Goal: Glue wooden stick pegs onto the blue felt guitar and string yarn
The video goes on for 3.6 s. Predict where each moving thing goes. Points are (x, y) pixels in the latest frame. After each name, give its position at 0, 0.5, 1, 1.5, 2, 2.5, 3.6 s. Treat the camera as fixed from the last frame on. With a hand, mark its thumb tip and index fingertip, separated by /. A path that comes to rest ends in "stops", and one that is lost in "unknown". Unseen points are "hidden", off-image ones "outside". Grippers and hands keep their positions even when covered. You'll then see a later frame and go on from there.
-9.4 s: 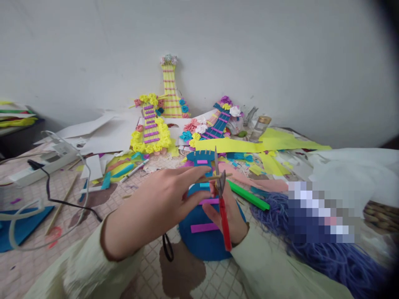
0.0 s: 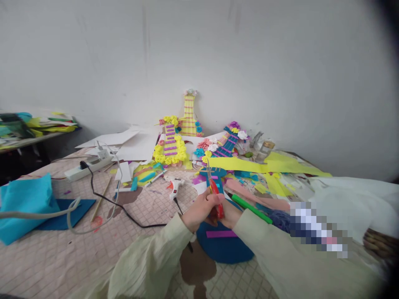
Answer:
red and yellow handled scissors: (212, 184) (219, 183) (226, 191) (232, 198) (232, 200) hidden (221, 196)
thin wooden stick: (191, 170) (195, 170) (198, 174) (208, 184) (206, 186) (206, 174) (206, 176)
left hand: (224, 197)/(223, 196) (229, 211)/(223, 187) (214, 175)/(216, 173) (225, 186)/(228, 187) (225, 187)/(225, 188) (217, 175)/(215, 181) (219, 179)/(220, 184)
right hand: (207, 193)/(204, 204) (215, 199)/(221, 202) unknown

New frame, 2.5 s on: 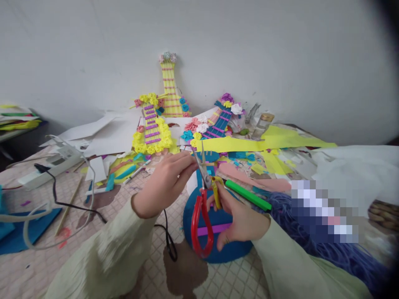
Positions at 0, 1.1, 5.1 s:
red and yellow handled scissors: hidden (210, 189) (220, 208)
thin wooden stick: (184, 167) (183, 170) (166, 203)
left hand: (198, 167)/(198, 175) (202, 172)/(205, 178) (204, 204)/(206, 198)

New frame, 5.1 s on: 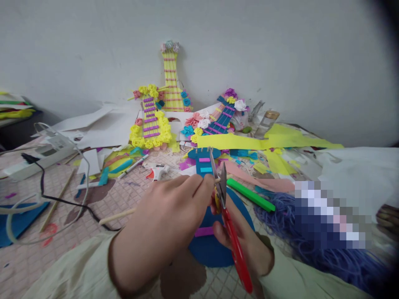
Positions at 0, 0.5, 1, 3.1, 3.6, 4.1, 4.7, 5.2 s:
red and yellow handled scissors: (223, 208) (227, 213) (230, 218) (213, 175) (209, 175) (220, 179) (225, 197) hidden
thin wooden stick: (162, 200) (185, 208) (185, 217) (180, 154) (174, 154) (186, 163) (186, 188) (183, 199)
left hand: (206, 203)/(208, 196) (224, 222)/(232, 205) (235, 238)/(237, 200) (243, 236)/(222, 175) (235, 229)/(216, 171) (198, 205)/(212, 185) (214, 191)/(216, 184) (217, 195)/(222, 186)

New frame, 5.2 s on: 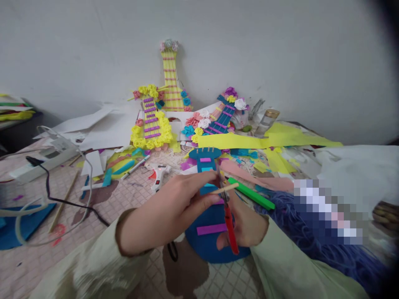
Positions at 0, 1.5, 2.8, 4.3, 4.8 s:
thin wooden stick: (187, 201) (190, 190) (187, 195) (171, 190) (169, 192)
left hand: (219, 197)/(223, 188) (208, 196)/(222, 184) (216, 191)/(216, 195) (210, 187)/(209, 183) (206, 188)/(204, 190)

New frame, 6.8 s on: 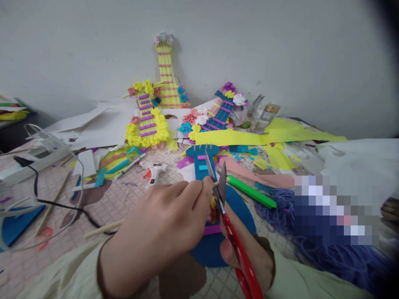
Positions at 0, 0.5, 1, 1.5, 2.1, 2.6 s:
thin wooden stick: (153, 211) (152, 210) (163, 207) (176, 206) (186, 219) (192, 218)
left hand: (201, 203)/(209, 193) (200, 202)/(206, 193) (214, 210)/(215, 200) (214, 216)/(231, 201) (218, 237)/(239, 209) (229, 243)/(244, 222)

